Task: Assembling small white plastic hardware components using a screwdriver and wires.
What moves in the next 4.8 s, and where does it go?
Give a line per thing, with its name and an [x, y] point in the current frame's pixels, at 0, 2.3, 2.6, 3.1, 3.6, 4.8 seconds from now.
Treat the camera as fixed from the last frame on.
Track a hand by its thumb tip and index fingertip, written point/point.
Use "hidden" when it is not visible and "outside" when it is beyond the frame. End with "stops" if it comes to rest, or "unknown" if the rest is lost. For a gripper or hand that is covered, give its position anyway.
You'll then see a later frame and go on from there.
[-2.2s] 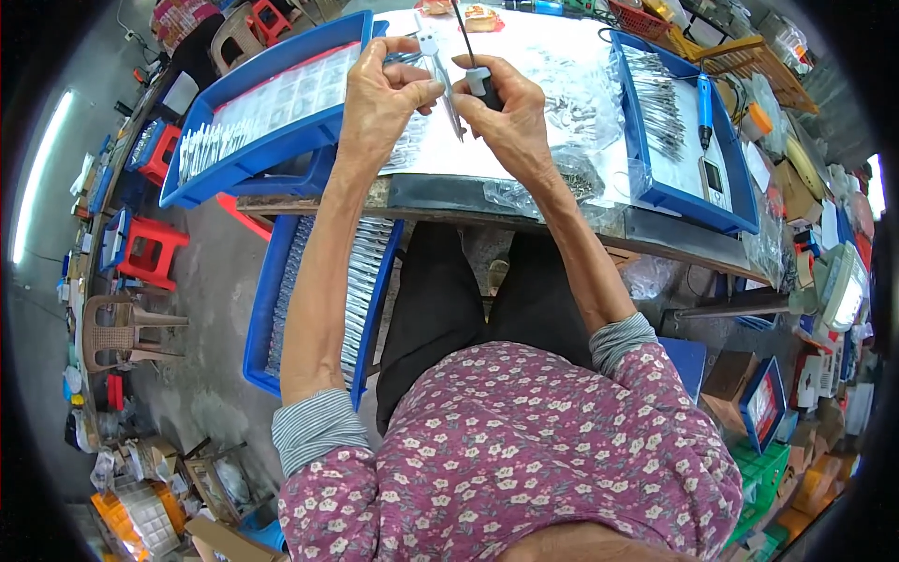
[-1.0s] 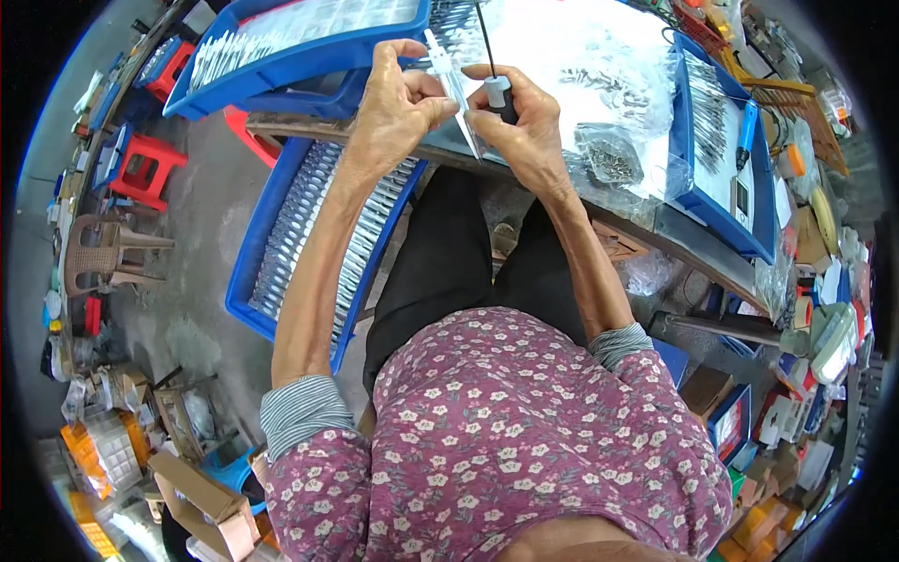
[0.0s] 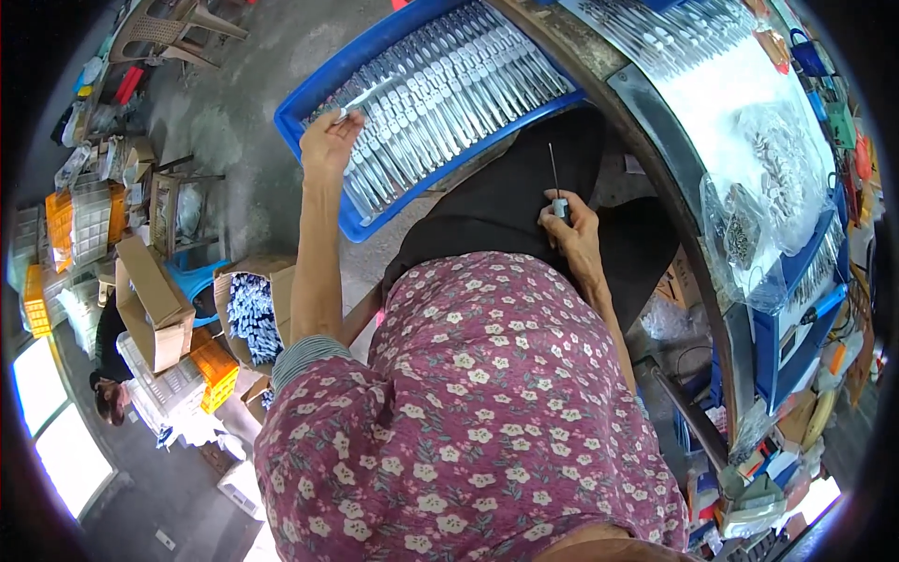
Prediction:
screwdriver with grey and black handle: [559, 207] [552, 209] [563, 215] [571, 223] stops
left hand: [336, 112]/[342, 113] [347, 117]/[348, 115] [374, 9]/outside unknown
right hand: [545, 218]/[544, 199] [538, 217]/[535, 200] [557, 216]/[547, 208] [566, 225]/[560, 215] stops

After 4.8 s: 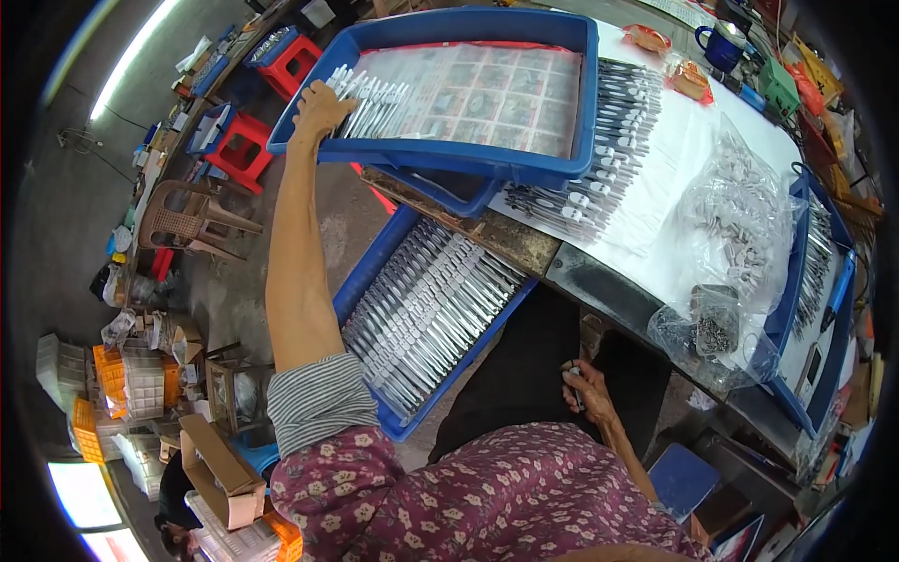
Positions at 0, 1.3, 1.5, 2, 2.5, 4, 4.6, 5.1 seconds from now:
screwdriver with grey and black handle: [575, 371] [574, 370] [571, 369] [573, 370] [571, 370] [569, 405] stops
bunch of white-headed metal compasses: [339, 93] [473, 91] [483, 98] [505, 106] [473, 113] hidden hidden hidden
left hand: [356, 106]/[317, 88] [473, 105]/[459, 91] [483, 113]/[467, 82] [490, 113]/[500, 93] [492, 28]/[491, 11] [534, 369]/[532, 365] stops
right hand: [567, 375]/[564, 370] [566, 372]/[564, 368] [563, 371]/[561, 367] [564, 371]/[561, 367] [564, 373]/[560, 366] [569, 416]/[569, 396] stops

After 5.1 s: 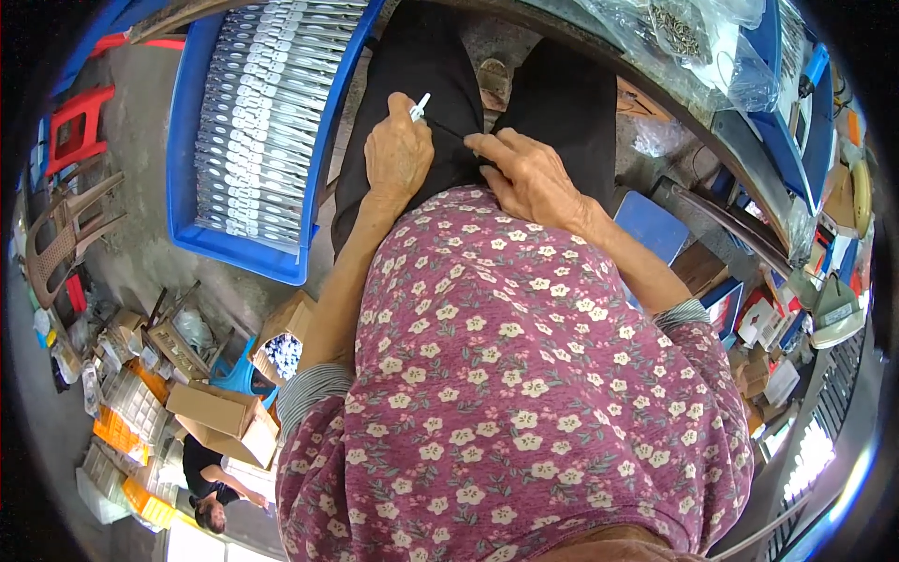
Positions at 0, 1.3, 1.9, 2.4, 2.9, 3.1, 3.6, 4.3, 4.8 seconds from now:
screwdriver with grey and black handle: [478, 146] [475, 150] [472, 146] [493, 154] [484, 158] [483, 156] [482, 152] [503, 152] [504, 147]
metal compass with white plastic head: [416, 114] [417, 106] [410, 105] [422, 135] [426, 132] [431, 126] [423, 119] [242, 197] [256, 198]
left hand: [417, 120]/[407, 111] [418, 113]/[406, 105] [412, 109]/[401, 102] [439, 126]/[427, 117] [441, 127]/[428, 123] [441, 126]/[428, 123] [433, 116]/[424, 111] [235, 173]/[235, 170] [247, 187]/[245, 188]
right hand: [494, 175]/[473, 144] [477, 160]/[466, 144] [471, 153]/[460, 139] [501, 179]/[483, 145] [484, 172]/[481, 154] [479, 159]/[474, 148] [488, 142]/[473, 134] [506, 148]/[495, 137] [505, 145]/[494, 133]

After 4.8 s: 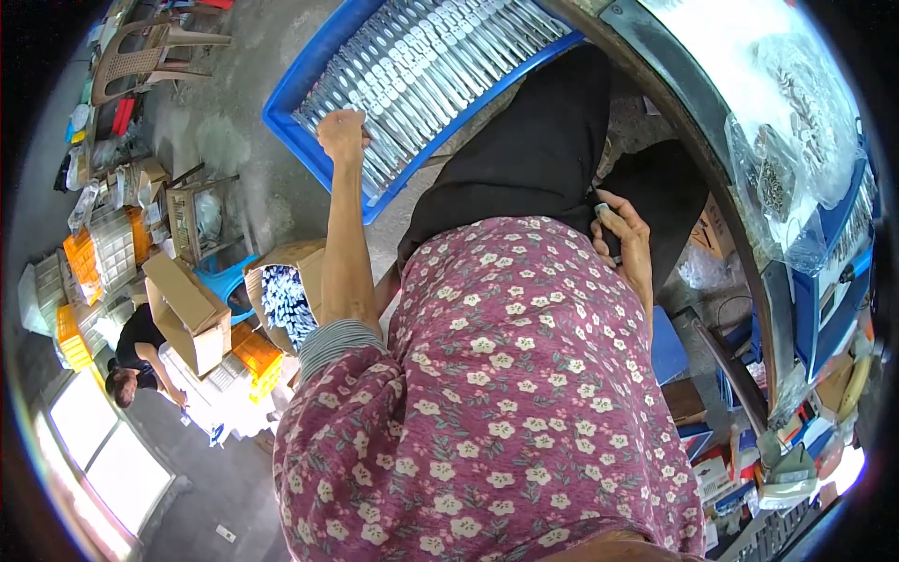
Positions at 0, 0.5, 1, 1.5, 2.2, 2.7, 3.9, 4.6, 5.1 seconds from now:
metal compass with white plastic head: hidden hidden hidden hidden hidden hidden hidden [520, 104] [546, 141]
left hand: [359, 115]/[355, 114] [367, 110]/[365, 110] [362, 112]/[364, 109] outside unknown
right hand: [606, 210]/[600, 195] [608, 206]/[601, 192] [608, 207]/[601, 191] [606, 207]/[599, 195] [603, 207]/[593, 194] [603, 204]/[594, 192] [609, 204]/[600, 191] [597, 218]/[594, 194] [591, 225]/[589, 195]

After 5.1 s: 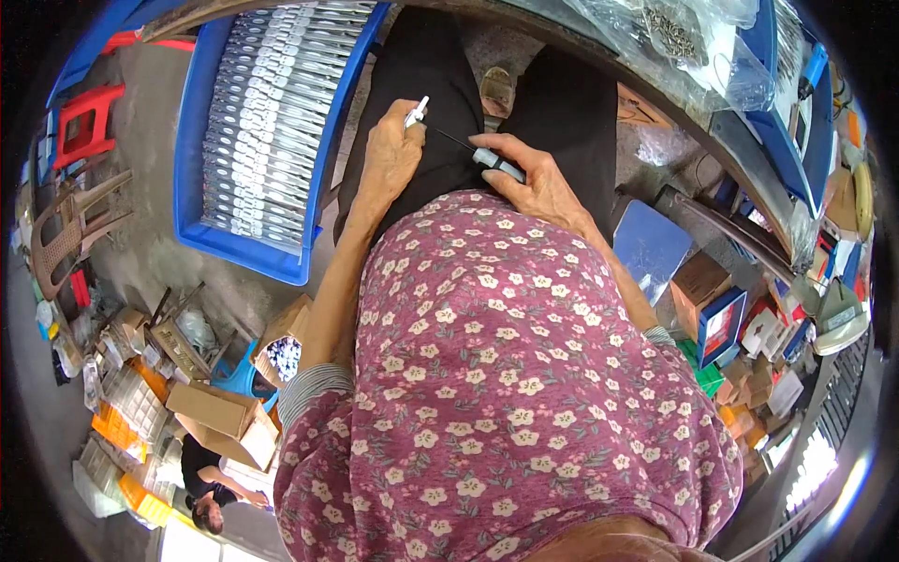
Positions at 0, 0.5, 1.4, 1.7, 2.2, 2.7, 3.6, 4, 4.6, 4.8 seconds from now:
screwdriver with grey and black handle: [485, 156] [487, 158] [482, 163] [481, 157] [481, 158] [477, 154] [492, 153] [484, 159] [481, 151] [505, 164]
metal compass with white plastic head: [413, 118] [418, 118] [420, 129] [420, 124] [420, 114] [420, 113] [427, 133] [433, 127] [418, 128] [417, 135]
left hand: [415, 124]/[419, 112] [418, 124]/[415, 115] [431, 132]/[422, 117] [428, 127]/[419, 115] [421, 120]/[414, 110] [420, 115]/[413, 112] [445, 126]/[435, 122] [443, 127]/[434, 122] [434, 118]/[428, 114] [438, 114]/[430, 109]
right hand: [493, 176]/[477, 146] [494, 174]/[479, 142] [487, 178]/[472, 149] [481, 160]/[471, 151] [481, 166]/[471, 155] [478, 159]/[469, 148] [500, 185]/[486, 150] [480, 165]/[476, 142] [490, 142]/[474, 137] [504, 155]/[491, 146]

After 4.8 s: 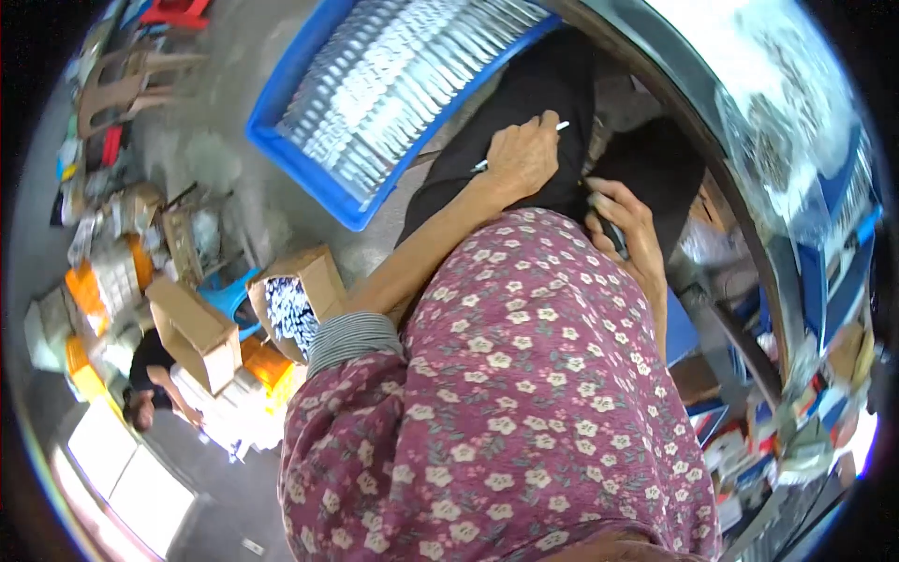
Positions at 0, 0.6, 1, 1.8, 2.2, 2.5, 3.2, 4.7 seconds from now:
screwdriver with grey and black handle: [597, 205] [596, 195] [594, 196] [593, 196] [593, 193] [590, 195] stops
metal compass with white plastic head: [525, 145] [316, 86] [305, 112] [327, 123] hidden hidden hidden hidden
left hand: [552, 135]/[545, 127] [298, 75]/[301, 75] [302, 120]/[306, 117] [326, 109]/[318, 106] [314, 111]/[313, 101] [273, 14]/[267, 1] unknown

